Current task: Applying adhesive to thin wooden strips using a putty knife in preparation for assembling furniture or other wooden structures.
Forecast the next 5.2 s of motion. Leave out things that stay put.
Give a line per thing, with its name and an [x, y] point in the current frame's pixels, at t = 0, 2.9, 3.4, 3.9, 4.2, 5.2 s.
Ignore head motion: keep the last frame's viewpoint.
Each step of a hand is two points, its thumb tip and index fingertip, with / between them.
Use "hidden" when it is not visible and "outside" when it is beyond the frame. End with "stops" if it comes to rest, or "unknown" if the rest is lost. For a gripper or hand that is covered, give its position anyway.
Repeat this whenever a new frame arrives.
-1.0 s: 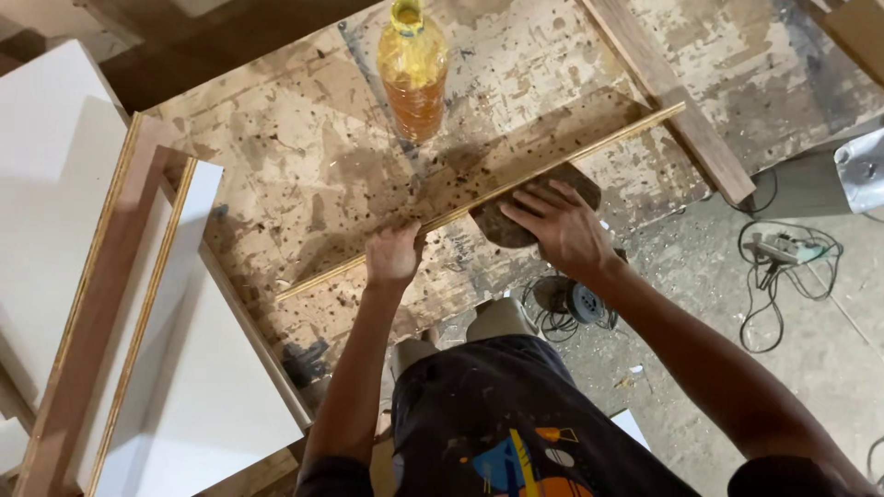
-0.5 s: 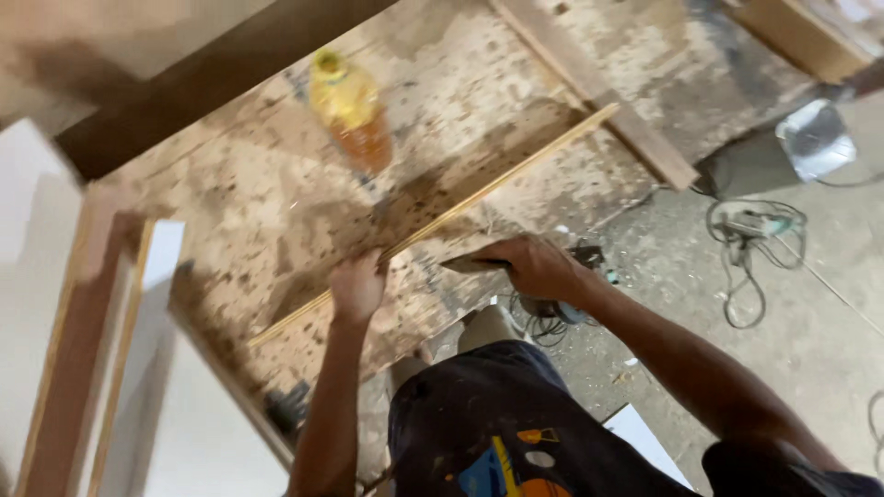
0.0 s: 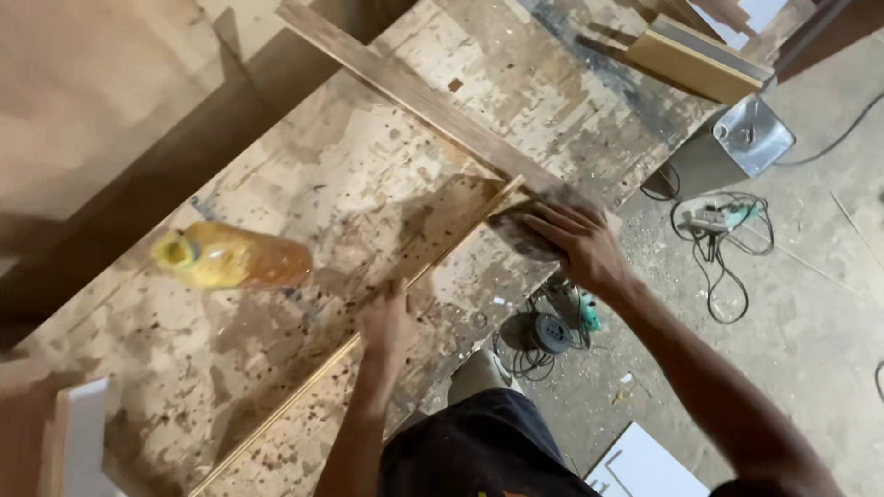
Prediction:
dark putty knife scraper: [526, 231] hidden hidden [447, 425] [489, 370] [641, 229]
thin brown wooden strip: [359, 337] outside outside stops
thin brown wooden strip: [442, 115] [442, 115] [442, 115] [442, 115] [442, 115] [398, 136]
left hand: [410, 300]/[404, 288] outside outside outside [348, 450]/[331, 440] [429, 184]/[395, 184]

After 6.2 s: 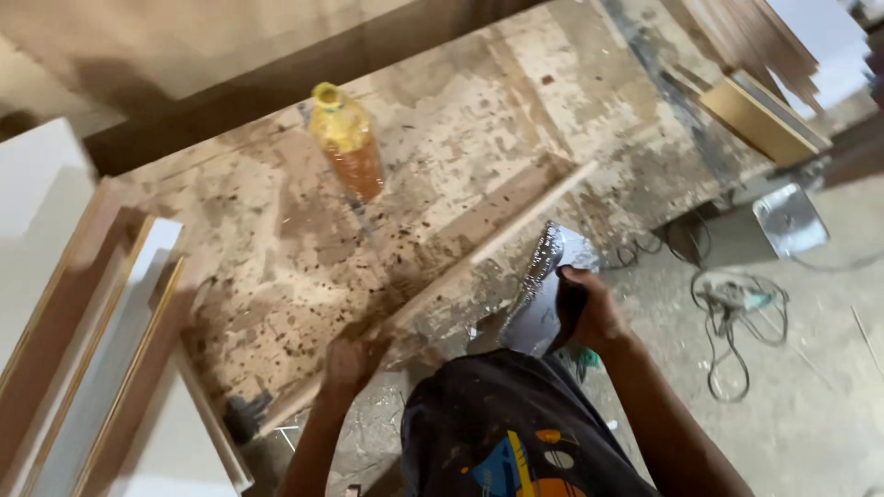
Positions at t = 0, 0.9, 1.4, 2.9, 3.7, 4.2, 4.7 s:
dark putty knife scraper: [548, 291] [576, 234] [738, 98] [534, 240] [570, 250] [573, 235] [564, 183]
plastic bottle of amber glue: [348, 144] [348, 144] [348, 144] [362, 249] [420, 232] [424, 252] [486, 272]
thin brown wooden strip: [431, 294] [434, 285] [436, 278] [589, 153] stops
left hand: [394, 345]/[379, 327] [404, 321]/[389, 297] [407, 311]/[400, 283] [385, 292]/[366, 199] [424, 255]/[440, 165] [440, 253]/[431, 188] [478, 276]/[484, 221]
right hand: [568, 274]/[575, 288] [593, 219]/[596, 230] [755, 89]/[732, 83] [537, 218]/[532, 199] [580, 229]/[560, 203] [584, 209]/[560, 195] [573, 147]/[553, 155]

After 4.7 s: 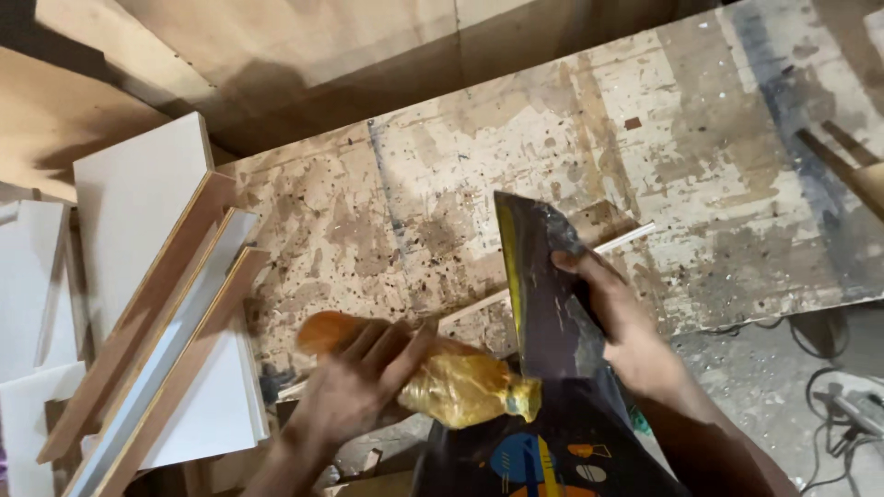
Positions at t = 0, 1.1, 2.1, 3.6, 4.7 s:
dark putty knife scraper: [548, 290] [681, 316] [641, 260] [607, 284] [695, 326]
plastic bottle of amber glue: [421, 373] [366, 225] stops
thin brown wooden strip: [470, 309] [470, 309] [467, 300] [461, 308] [425, 322]
left hand: [424, 367]/[431, 323] [415, 234]/[356, 229] [549, 286]/[539, 271] [543, 285]/[534, 278] [476, 322]/[481, 294]
right hand: [561, 258]/[550, 253] [696, 337]/[682, 328] [654, 283]/[611, 261] [617, 306]/[575, 280] [702, 345]/[708, 335]

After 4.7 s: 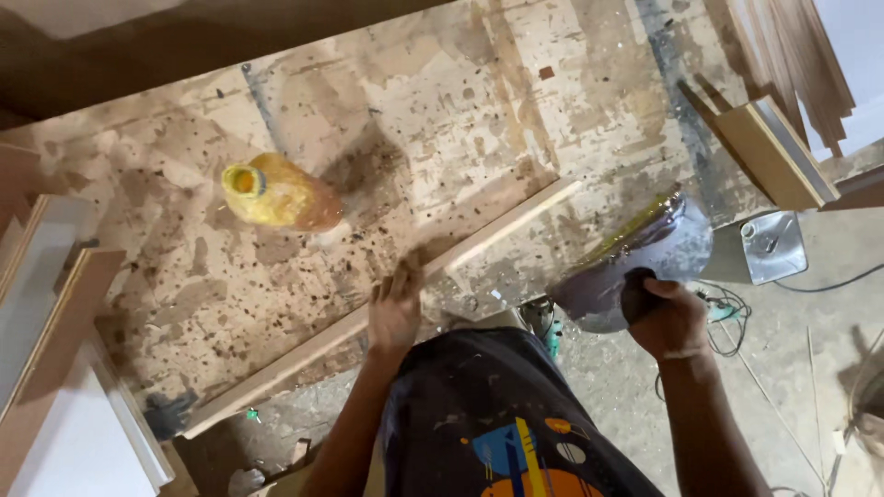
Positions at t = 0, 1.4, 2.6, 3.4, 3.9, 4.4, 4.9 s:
dark putty knife scraper: [635, 265] [487, 266] [499, 276] [493, 266] [488, 267] [489, 282] [441, 287]
thin brown wooden strip: [383, 304] [392, 292] [392, 290] [435, 261] stops
left hand: [419, 290]/[422, 259] [404, 291]/[399, 281] [406, 281]/[408, 273] [413, 278]/[407, 268] [410, 276]/[404, 272] [404, 279]/[404, 268] [373, 301]/[362, 291]
right hand: [643, 281]/[646, 272] [497, 284]/[459, 273] [501, 285]/[474, 262] [489, 282]/[464, 268] [490, 283]/[461, 268] [489, 297]/[463, 282] [443, 309]/[407, 290]

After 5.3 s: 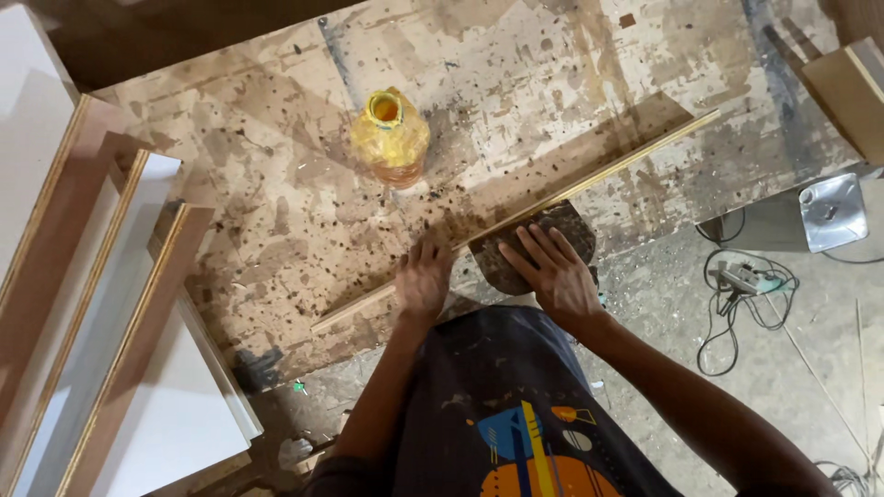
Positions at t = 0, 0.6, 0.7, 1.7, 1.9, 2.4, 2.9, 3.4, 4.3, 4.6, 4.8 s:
dark putty knife scraper: [532, 247] [528, 245] [530, 249] [605, 247] [583, 276] [580, 304] [509, 285] [471, 288] [480, 285] [481, 282] [482, 297]
thin brown wooden strip: [515, 220] [513, 219] [515, 220] [511, 229] [507, 231] [500, 241] [507, 231] [509, 226] stops
left hand: [454, 256]/[445, 252] [452, 256]/[444, 253] [453, 258]/[444, 252] [436, 279]/[451, 252] [426, 278]/[466, 254] [425, 287]/[458, 272] [394, 314]/[356, 270] [396, 295]/[386, 274] [395, 293]/[387, 271] stops
right hand: [535, 269]/[501, 249] [534, 265]/[498, 250] [533, 269]/[500, 255] [609, 284]/[612, 266] [592, 301]/[606, 281] [585, 323]/[596, 306] [502, 305]/[493, 293] [483, 306]/[441, 291] [487, 299]/[447, 284] [489, 302]/[451, 287] [507, 328]/[468, 302]

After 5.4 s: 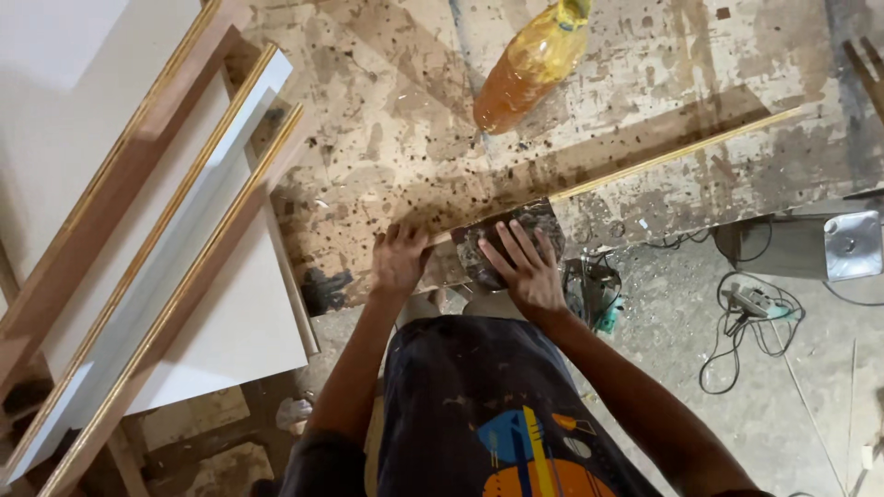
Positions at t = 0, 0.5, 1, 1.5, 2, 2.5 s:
dark putty knife scraper: [507, 244] [505, 252] [516, 246] [518, 242] [611, 261] [461, 276]
left hand: [434, 248]/[429, 227] [430, 246]/[426, 234] [432, 247]/[428, 232] [431, 249]/[429, 232] [411, 254]/[407, 234] [414, 257]/[405, 245]
right hand: [520, 266]/[479, 242] [514, 279]/[477, 250] [521, 266]/[485, 244] [525, 262]/[489, 242] [581, 308]/[578, 275] [453, 288]/[424, 277]

